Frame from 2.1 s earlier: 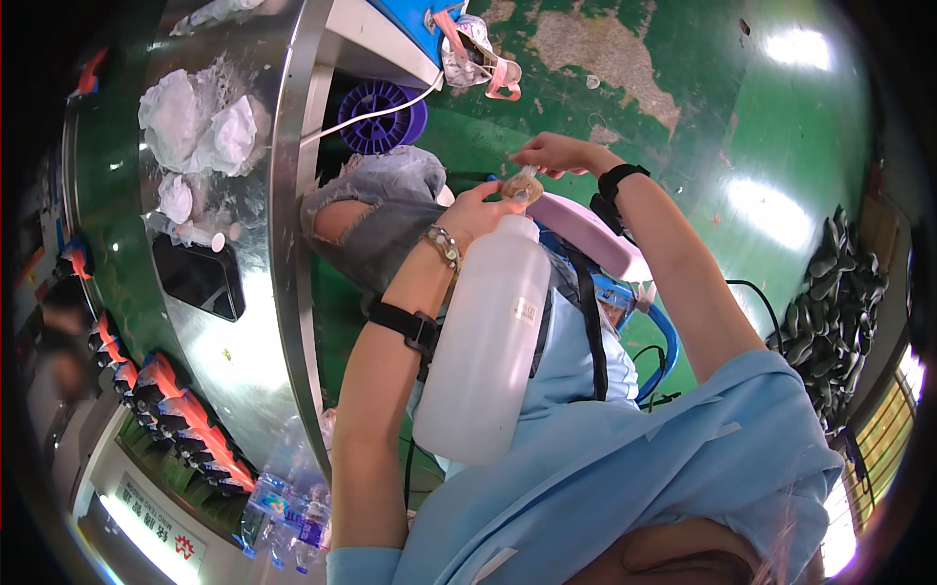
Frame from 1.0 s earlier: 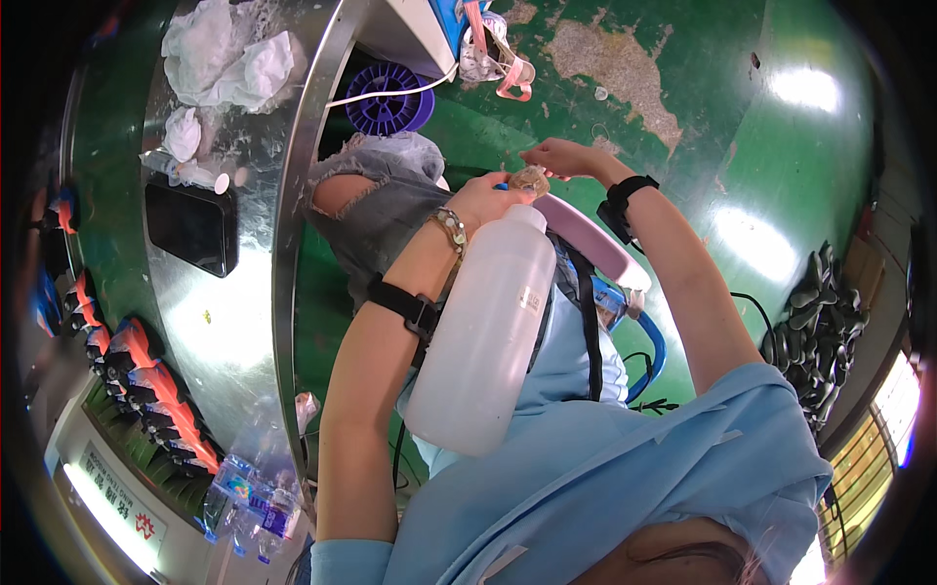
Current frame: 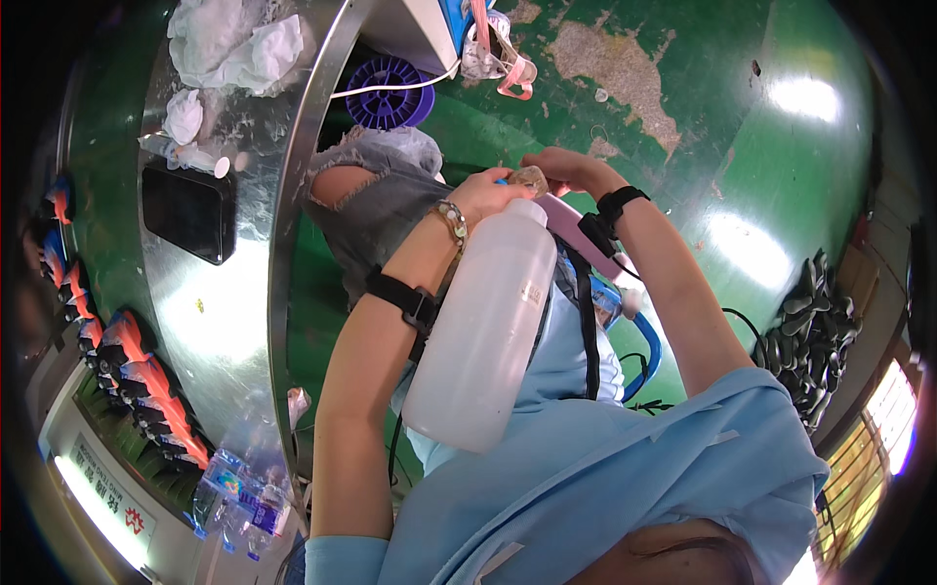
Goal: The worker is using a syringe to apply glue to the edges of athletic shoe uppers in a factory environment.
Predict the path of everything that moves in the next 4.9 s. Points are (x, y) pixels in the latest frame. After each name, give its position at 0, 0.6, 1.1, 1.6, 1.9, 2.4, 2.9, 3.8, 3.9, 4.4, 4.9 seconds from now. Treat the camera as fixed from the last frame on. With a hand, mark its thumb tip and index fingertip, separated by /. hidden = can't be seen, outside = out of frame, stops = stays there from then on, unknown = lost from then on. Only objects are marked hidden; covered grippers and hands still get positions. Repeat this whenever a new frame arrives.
left hand: (530, 190)/(521, 182) (524, 187)/(516, 165) (518, 175)/(519, 170) (514, 179)/(516, 164) (515, 179)/(518, 166) (512, 179)/(516, 166) (521, 178)/(521, 167) (524, 181)/(525, 174) (525, 181)/(525, 174) (521, 181)/(519, 171) (517, 178)/(519, 166)
right hand: (520, 156)/(538, 177) (531, 140)/(534, 157) stops

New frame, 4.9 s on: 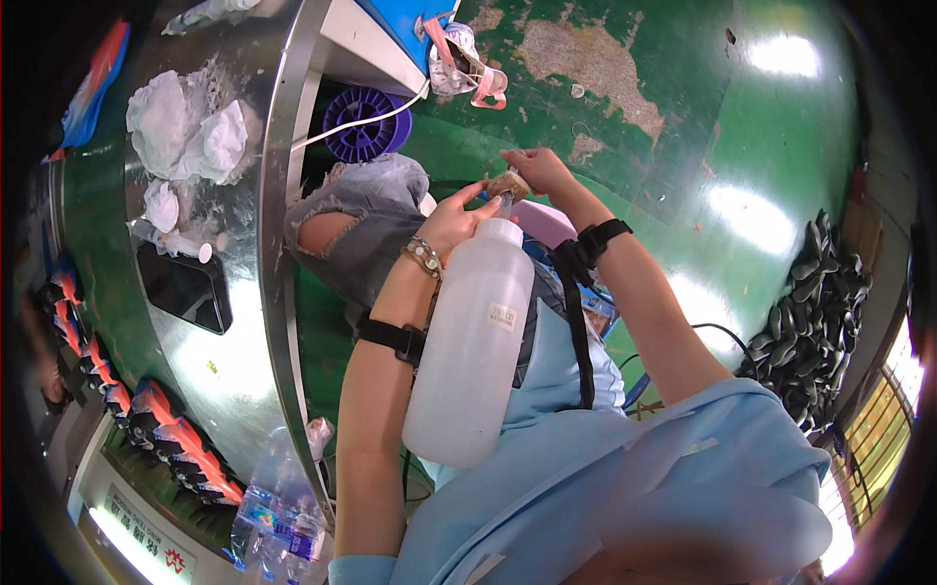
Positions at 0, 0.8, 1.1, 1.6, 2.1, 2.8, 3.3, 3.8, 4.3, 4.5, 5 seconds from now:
white plastic glue bottle: (470, 345) (467, 345) (469, 344) (472, 344) (477, 352) (474, 356) (478, 356) (472, 343) (440, 395) (391, 437) (69, 337)
syringe with tan padded grip: (508, 186) (503, 188) (505, 187) (506, 186) (505, 189) (503, 190) (510, 190) (514, 172) (476, 179) (556, 27) (397, 68)
left hand: (495, 199)/(498, 184) (494, 195)/(498, 190) (492, 194)/(496, 190) (502, 187)/(501, 188) (520, 206)/(498, 191) (506, 219)/(492, 188) (506, 219)/(494, 190) (486, 184)/(491, 173) (444, 339)/(421, 159) (361, 462)/(217, 269) unknown
right hand: (504, 153)/(511, 171) (500, 156)/(506, 171) (501, 157)/(505, 173) (499, 158)/(501, 168) (498, 156)/(500, 165) (494, 156)/(502, 174) (503, 148)/(506, 166) (504, 136)/(514, 145) (481, 130)/(479, 128) outside (432, 109)/(406, 109)

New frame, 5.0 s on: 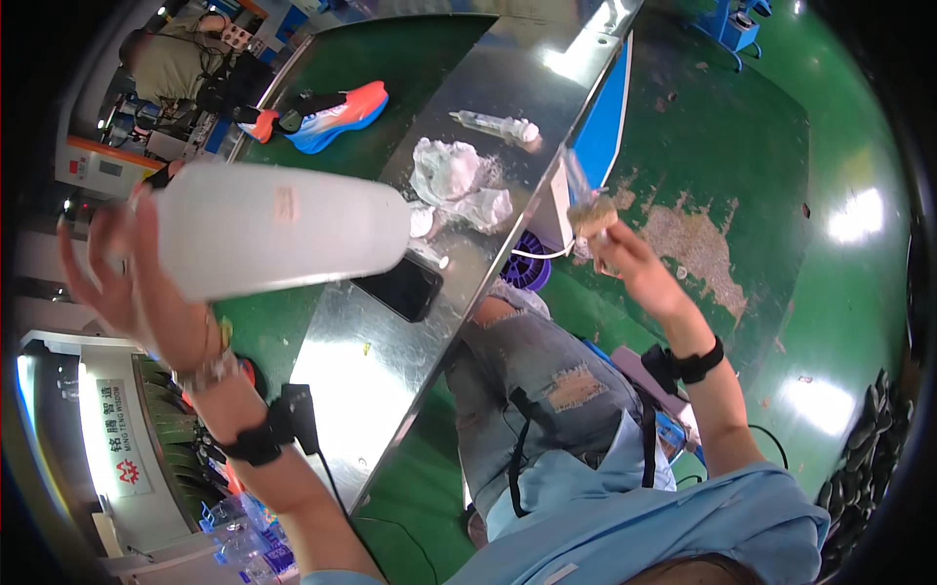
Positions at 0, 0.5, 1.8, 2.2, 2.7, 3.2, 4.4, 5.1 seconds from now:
white plastic glue bottle: (278, 230) (325, 152) (332, 146) stops
syringe with tan padded grip: (590, 212) (579, 265) (547, 256) (535, 256) (524, 254) (516, 260) (466, 434) (513, 397)
yellow needle tip: (366, 348) (366, 348) (366, 348) (366, 348) (366, 348) (366, 348) (366, 348) (391, 391)
left hand: (153, 205)/(84, 216) (278, 85)/(185, 75) (466, 214)/(471, 201) (458, 220)/(475, 203) (453, 212)/(457, 207) (448, 208)/(449, 203) (402, 422)/(389, 407) (375, 336)/(362, 337)
right hand: (603, 239)/(587, 237) (596, 277)/(590, 271) (567, 271)/(560, 261) (554, 271)/(550, 264) (543, 270)/(537, 265) (542, 282)/(539, 281) (488, 438)/(489, 426) (529, 411)/(526, 396)

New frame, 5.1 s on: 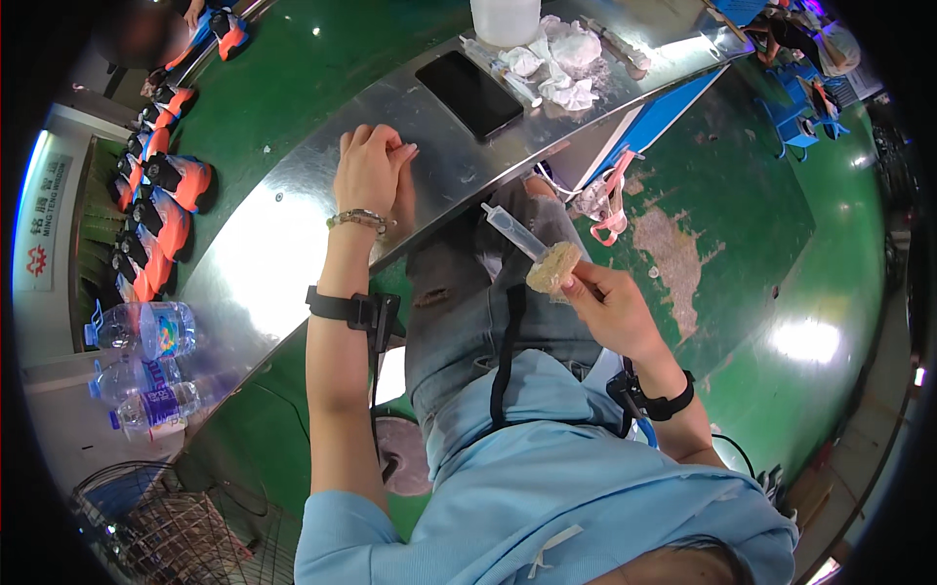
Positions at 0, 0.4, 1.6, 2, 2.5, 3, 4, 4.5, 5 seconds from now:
syringe with tan padded grip: (546, 262) (525, 282) (501, 270) (509, 278) (504, 238) (511, 240) (487, 243) (460, 249) (478, 313)
yellow needle tip: (418, 195) (436, 235) (427, 217) (438, 217) (433, 185) (429, 180) (422, 167) (404, 173) (447, 258)
left hand: (410, 148)/(392, 145) (427, 235)/(430, 223) (409, 203)/(434, 207) (429, 192)/(456, 198) (424, 159)/(447, 173) (430, 162)/(454, 171) (459, 213)/(442, 155) (443, 227)/(419, 165) (468, 318)/(461, 236)
right hand: (563, 279)/(555, 268) (543, 298)/(533, 283) (518, 289)/(514, 280) (537, 292)/(508, 316) (523, 265)/(530, 250) (528, 262)/(527, 256) (522, 258)/(511, 213) (473, 306)/(435, 328) (477, 348)/(458, 415)

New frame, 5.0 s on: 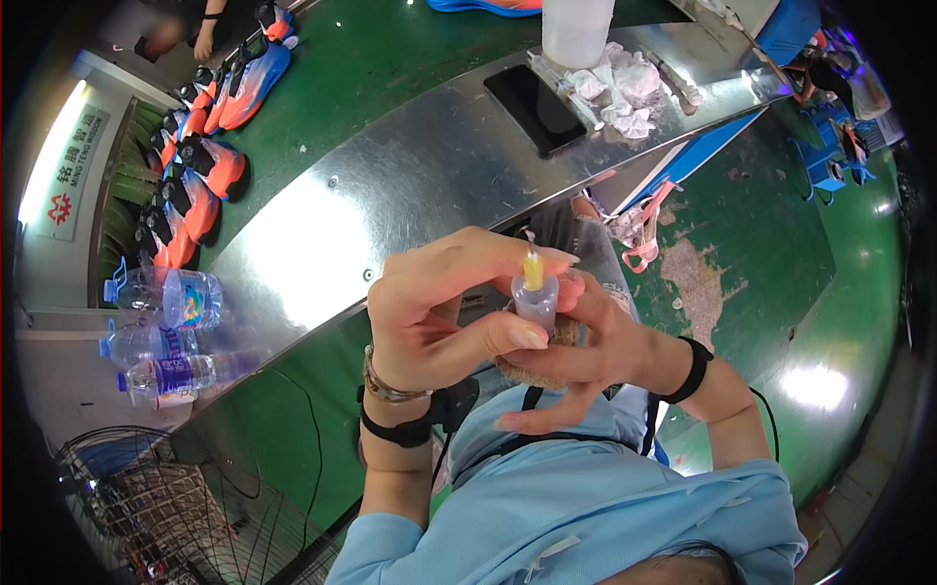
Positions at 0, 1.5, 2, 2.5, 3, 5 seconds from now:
syringe with tan padded grip: (537, 325) (545, 316) (560, 263) (669, 121) (675, 138) (560, 68)
yellow needle tip: (533, 269) (528, 265) (546, 182) (665, 73) (650, 99) (396, 77)
orange and blue athletic shoe: (488, 4) (488, 4) (488, 4) (488, 4) hidden (335, 138)
left hand: (535, 328)/(537, 249) (541, 324)/(552, 259) (557, 225)/(560, 177) (485, 16)/(492, 25) (366, 40)/(368, 32) (330, 160)/(313, 53)
right hand: (522, 359)/(506, 422) (543, 346)/(530, 364) (541, 332)/(534, 331) (647, 183)/(670, 130) (688, 183)/(690, 139) (760, 83)/(666, 23)

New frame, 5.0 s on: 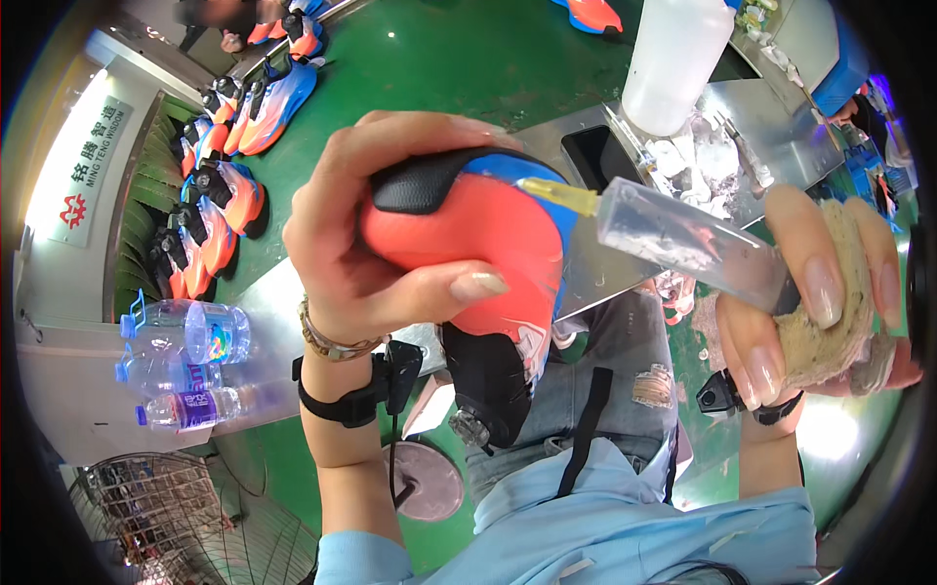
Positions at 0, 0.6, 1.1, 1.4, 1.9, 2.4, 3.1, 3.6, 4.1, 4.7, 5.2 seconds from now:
syringe with tan padded grip: (761, 278) (701, 250) (630, 262) (597, 284) (603, 301) (585, 264) (588, 309) (639, 339) (712, 341) (724, 326) (705, 315)
yellow needle tip: (559, 195) (540, 183) (509, 206) (497, 239) (528, 262) (536, 229) (532, 285) (573, 298) (635, 279) (663, 253) (665, 236)
orange and blue athletic shoe: (476, 271) (456, 229) (420, 235) (397, 253) (400, 266) (403, 267) (477, 328) (493, 315) (519, 287) (528, 260) (534, 219)
left hand: (497, 340)/(441, 122) (457, 216)/(398, 79) (336, 137)/(331, 91) (277, 127)/(294, 109) (290, 142)/(289, 128) (291, 268)/(303, 270) (489, 431)/(502, 403) (527, 399)/(551, 361) (579, 332)/(590, 279) (598, 271)/(604, 227) (604, 222)/(613, 220)
right hand: (885, 409)/(870, 319) (857, 341)/(818, 296) (780, 291)/(709, 313) (754, 289)/(656, 329) (724, 303)/(645, 354) (651, 265)/(617, 304) (671, 318)/(634, 360) (757, 337)/(699, 396) (842, 363)/(757, 422) (832, 386)/(741, 410) (776, 372)/(714, 393)

